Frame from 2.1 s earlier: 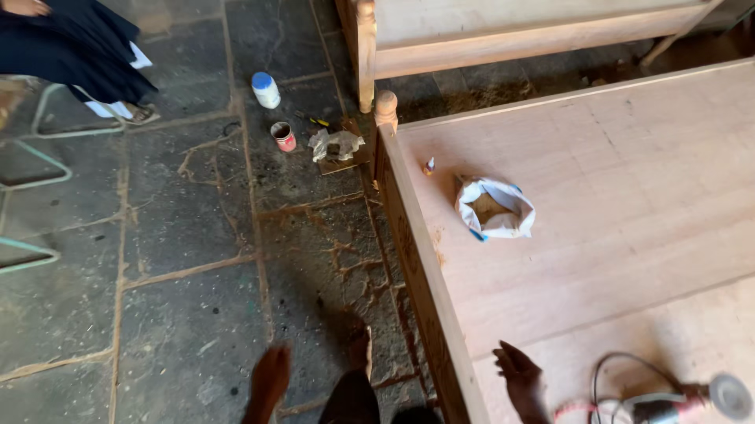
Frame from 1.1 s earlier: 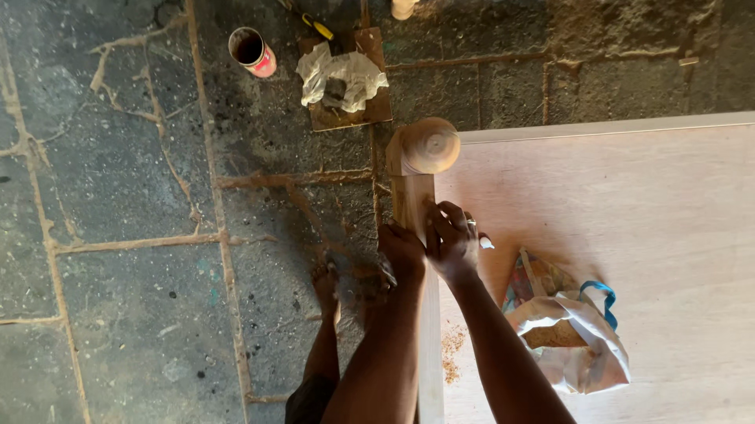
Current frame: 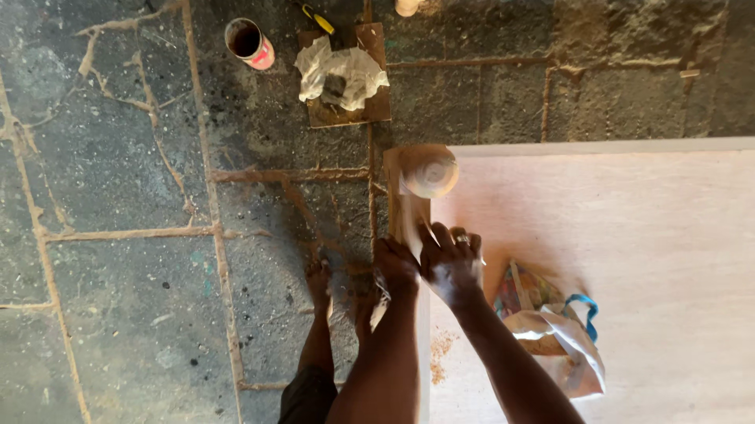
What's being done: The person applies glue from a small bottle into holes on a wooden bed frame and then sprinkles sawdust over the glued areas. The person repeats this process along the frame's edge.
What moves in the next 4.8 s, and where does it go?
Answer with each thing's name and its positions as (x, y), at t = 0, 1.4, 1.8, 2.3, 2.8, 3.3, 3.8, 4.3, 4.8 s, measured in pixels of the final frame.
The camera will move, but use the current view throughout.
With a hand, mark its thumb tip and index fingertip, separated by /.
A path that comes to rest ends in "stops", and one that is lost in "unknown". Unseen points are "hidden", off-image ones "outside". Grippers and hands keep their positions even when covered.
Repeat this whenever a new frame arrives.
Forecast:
small glue bottle with white nozzle: hidden (448, 243) (448, 244) (447, 244) (447, 244) (447, 243) (472, 239) (480, 231) (480, 231)
left hand: (390, 236)/(394, 248) (385, 228)/(393, 240) (386, 229)/(394, 241) (388, 229)/(396, 241) (387, 229)/(396, 241) (389, 230)/(396, 242) (384, 231)/(391, 243) (375, 226)/(378, 236) (385, 224)/(390, 235)
right hand: (427, 245)/(420, 221) (444, 246)/(452, 232) (446, 245)/(450, 232) (446, 247)/(449, 233) (447, 247)/(450, 234) (448, 245)/(452, 234) (463, 242)/(477, 229) (468, 310)/(494, 301) (559, 343)/(567, 342)

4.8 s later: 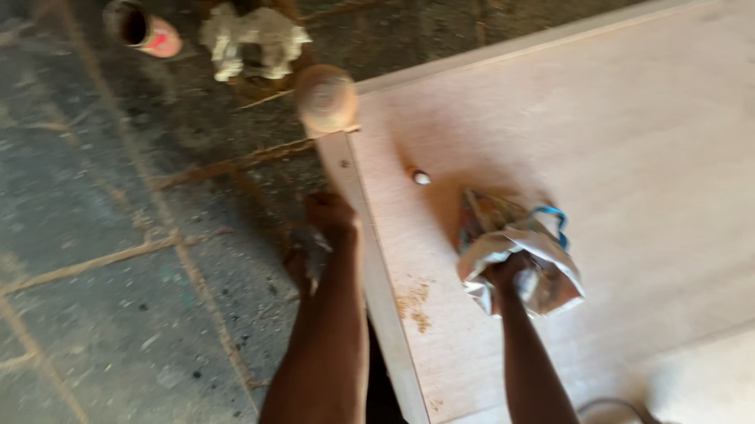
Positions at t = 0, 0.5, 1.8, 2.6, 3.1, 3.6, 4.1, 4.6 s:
left hand: (316, 187)/(326, 198) (326, 182)/(336, 192) (333, 176)/(345, 188) (329, 176)/(340, 189) (328, 177)/(338, 189) (329, 182)/(340, 194) (326, 180)/(339, 193) (323, 177)/(339, 192)
right hand: (517, 268)/(524, 265) (444, 228)/(446, 235) (456, 244)/(457, 242) (378, 177)/(379, 176) (448, 229)/(451, 234) (383, 203)/(379, 182) (355, 184)/(354, 159) (351, 183)/(353, 154)

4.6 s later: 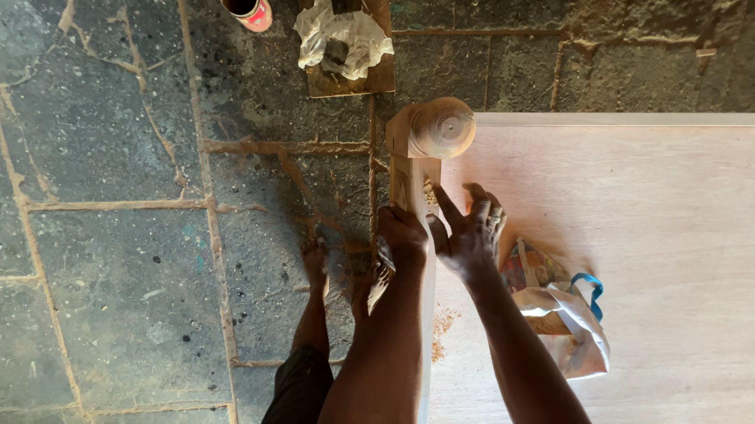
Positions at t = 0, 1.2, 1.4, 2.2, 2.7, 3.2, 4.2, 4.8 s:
right hand: (426, 215)/(435, 187) (428, 231)/(425, 196) (429, 220)/(427, 183) (425, 221)/(428, 190) (438, 203)/(449, 175) (466, 233)/(499, 213) (464, 215)/(473, 196) (465, 214)/(472, 194)

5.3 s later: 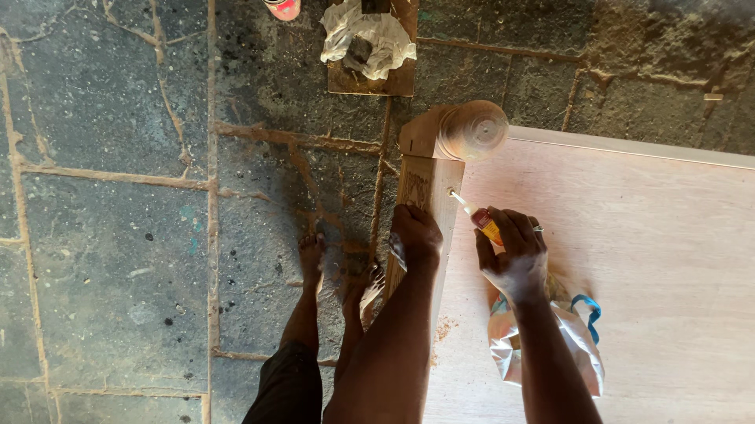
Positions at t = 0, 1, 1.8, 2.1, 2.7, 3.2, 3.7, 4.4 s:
small glue bottle with white nozzle: (486, 225) (510, 227) (502, 225) stops
left hand: (414, 203)/(419, 217) (412, 202)/(413, 214) (395, 195)/(397, 206) (393, 193)/(392, 203) (399, 194)/(400, 203) (405, 187)/(412, 202) (403, 190)/(408, 204) (397, 190)/(397, 202)
right hand: (482, 229)/(491, 211) (496, 233)/(509, 225) (497, 321)/(498, 322) (513, 324)/(518, 327) (498, 271)/(494, 274) (445, 175)/(447, 176) (454, 190)/(454, 192) (498, 291)/(496, 287)

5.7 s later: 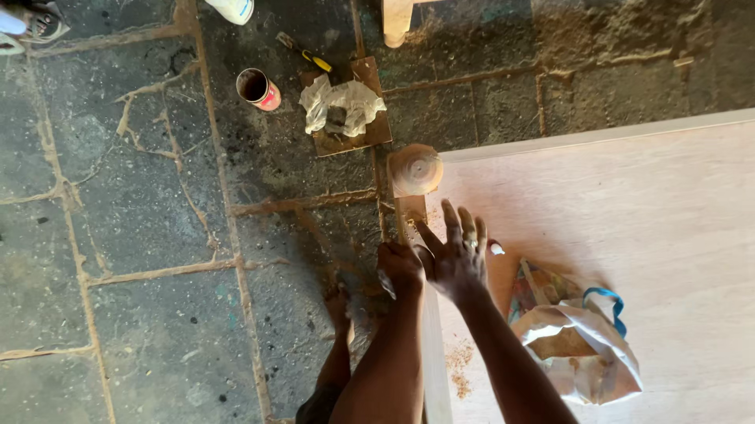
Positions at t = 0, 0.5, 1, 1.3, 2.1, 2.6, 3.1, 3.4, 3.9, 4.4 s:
left hand: (392, 238)/(398, 248) (392, 234)/(400, 245) (390, 232)/(398, 244) (387, 230)/(397, 243) (381, 231)/(388, 240) (373, 220)/(379, 226) (292, 359)/(288, 351) (247, 414)/(248, 421) (347, 371)/(354, 360) (397, 250)/(396, 252)
right hand: (420, 249)/(420, 222) (409, 246)/(414, 219) (411, 242)/(410, 215) (411, 246)/(412, 211) (408, 244)/(410, 210) (459, 306)/(462, 305) outside outside outside/(433, 407) (469, 355)/(481, 346)

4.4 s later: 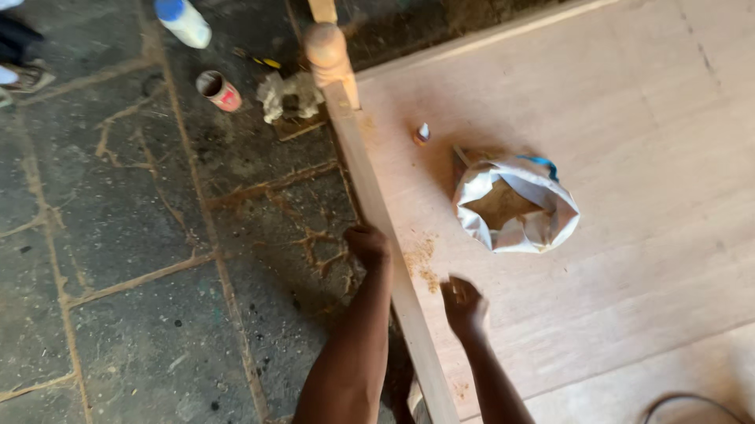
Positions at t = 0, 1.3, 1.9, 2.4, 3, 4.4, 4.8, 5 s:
small glue bottle with white nozzle: (421, 134) (443, 318) (510, 407) outside outside (456, 417) (458, 416) (467, 413)
left hand: (358, 223)/(360, 228) (442, 222)/(427, 224) (338, 249)/(335, 253) (346, 273)/(349, 277) (343, 263)/(346, 267) (349, 262)/(354, 267) stops
right hand: (443, 282)/(452, 275) (425, 319)/(439, 311) (499, 415)/(512, 398) outside/(469, 406) outside/(468, 411) (451, 419)/(455, 397) (451, 420)/(453, 398) (460, 417)/(461, 399)

